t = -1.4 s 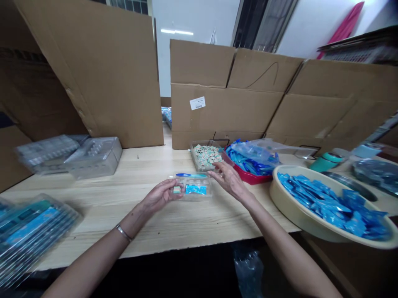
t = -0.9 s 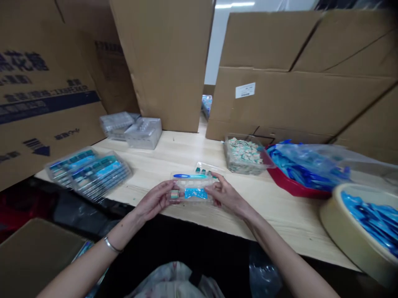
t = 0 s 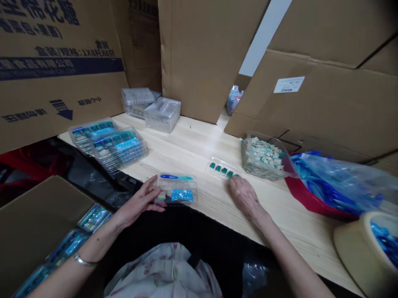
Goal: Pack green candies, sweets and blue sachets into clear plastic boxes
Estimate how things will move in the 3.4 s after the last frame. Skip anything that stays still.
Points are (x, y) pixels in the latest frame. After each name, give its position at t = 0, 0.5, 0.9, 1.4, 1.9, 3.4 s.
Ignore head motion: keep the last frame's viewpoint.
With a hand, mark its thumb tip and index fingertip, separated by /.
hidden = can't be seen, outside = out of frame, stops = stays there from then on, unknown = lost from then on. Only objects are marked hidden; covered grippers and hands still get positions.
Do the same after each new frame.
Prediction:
clear plastic box with blue sachet: (177, 191) (178, 189) (178, 192) (178, 188) (112, 137) (117, 144)
clear tray of green candies: (222, 169) (223, 158) (180, 182) (178, 178) (109, 129) (113, 139)
left hand: (161, 191)/(157, 176) (158, 185)/(162, 179) (156, 180)/(164, 181) (158, 182)/(159, 177) (80, 136)/(74, 128) (86, 141)/(111, 146)
right hand: (233, 186)/(228, 184) (240, 168)/(234, 161) (192, 172)/(189, 172) (192, 177)/(192, 171) (129, 122)/(131, 121) unknown

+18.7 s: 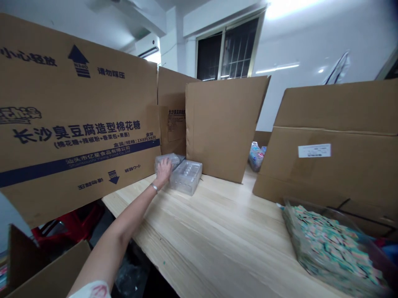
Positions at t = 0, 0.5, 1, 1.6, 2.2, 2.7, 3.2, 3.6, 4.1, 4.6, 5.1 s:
bunch of nested clear trays: hidden hidden (199, 182) (246, 216) (243, 234) (246, 240) (189, 234) (139, 228) (136, 257) (146, 259) (146, 261)
empty clear plastic tray: hidden hidden hidden hidden hidden hidden (265, 250) (183, 226) (149, 222) stops
left hand: (174, 168)/(174, 162) (188, 185)/(188, 175) (196, 191)/(199, 190) (246, 216)/(230, 197) (251, 237)/(237, 203) (254, 243)/(242, 208) unknown

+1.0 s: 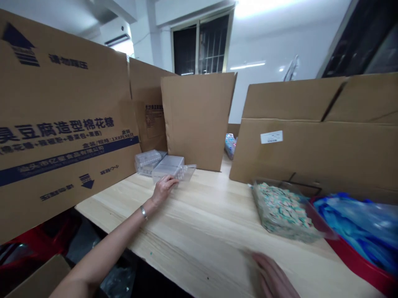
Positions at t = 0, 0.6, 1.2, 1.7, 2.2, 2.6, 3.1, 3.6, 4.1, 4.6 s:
bunch of nested clear trays: (181, 174) (222, 197) (219, 212) (222, 216) (172, 221) (120, 225) (120, 253) (132, 252) (132, 254) outside
empty clear plastic tray: hidden hidden hidden hidden (226, 212) (168, 210) (139, 213) stops
empty clear plastic tray: hidden hidden hidden hidden hidden hidden hidden hidden (128, 248) (121, 236)
left hand: (178, 183)/(181, 182) (222, 196)/(210, 183) (226, 213)/(215, 188) (228, 218)/(219, 191) unknown
right hand: (257, 264)/(249, 243) (224, 202)/(221, 200) (227, 206)/(222, 208) (227, 206)/(225, 210) (235, 200)/(234, 203) (160, 213)/(158, 214) (157, 208)/(155, 209) (128, 235)/(131, 237) (139, 228)/(143, 230) (129, 238)/(131, 236)

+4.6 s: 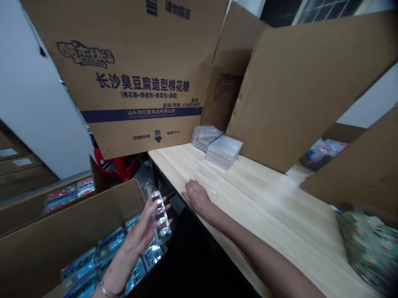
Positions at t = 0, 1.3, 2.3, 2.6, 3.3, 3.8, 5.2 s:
bunch of nested clear trays: (159, 215) (193, 224) (207, 226) (209, 226) (201, 226) (195, 212) (241, 188)
empty clear plastic tray: (185, 187) hidden hidden hidden hidden (200, 187) (200, 187)
empty clear plastic tray: hidden hidden hidden hidden (221, 224) (241, 205) (224, 203)
left hand: (156, 201)/(158, 192) (200, 214)/(189, 190) (209, 215)/(214, 202) (208, 213)/(217, 207) (212, 208)/(214, 197) (200, 201)/(199, 194) (203, 213)/(201, 201)
right hand: (187, 192)/(188, 191) (199, 204)/(197, 209) (213, 210)/(211, 214) (212, 211)/(211, 214) (219, 202)/(217, 206) (245, 199)/(243, 202) (235, 235)/(228, 223)

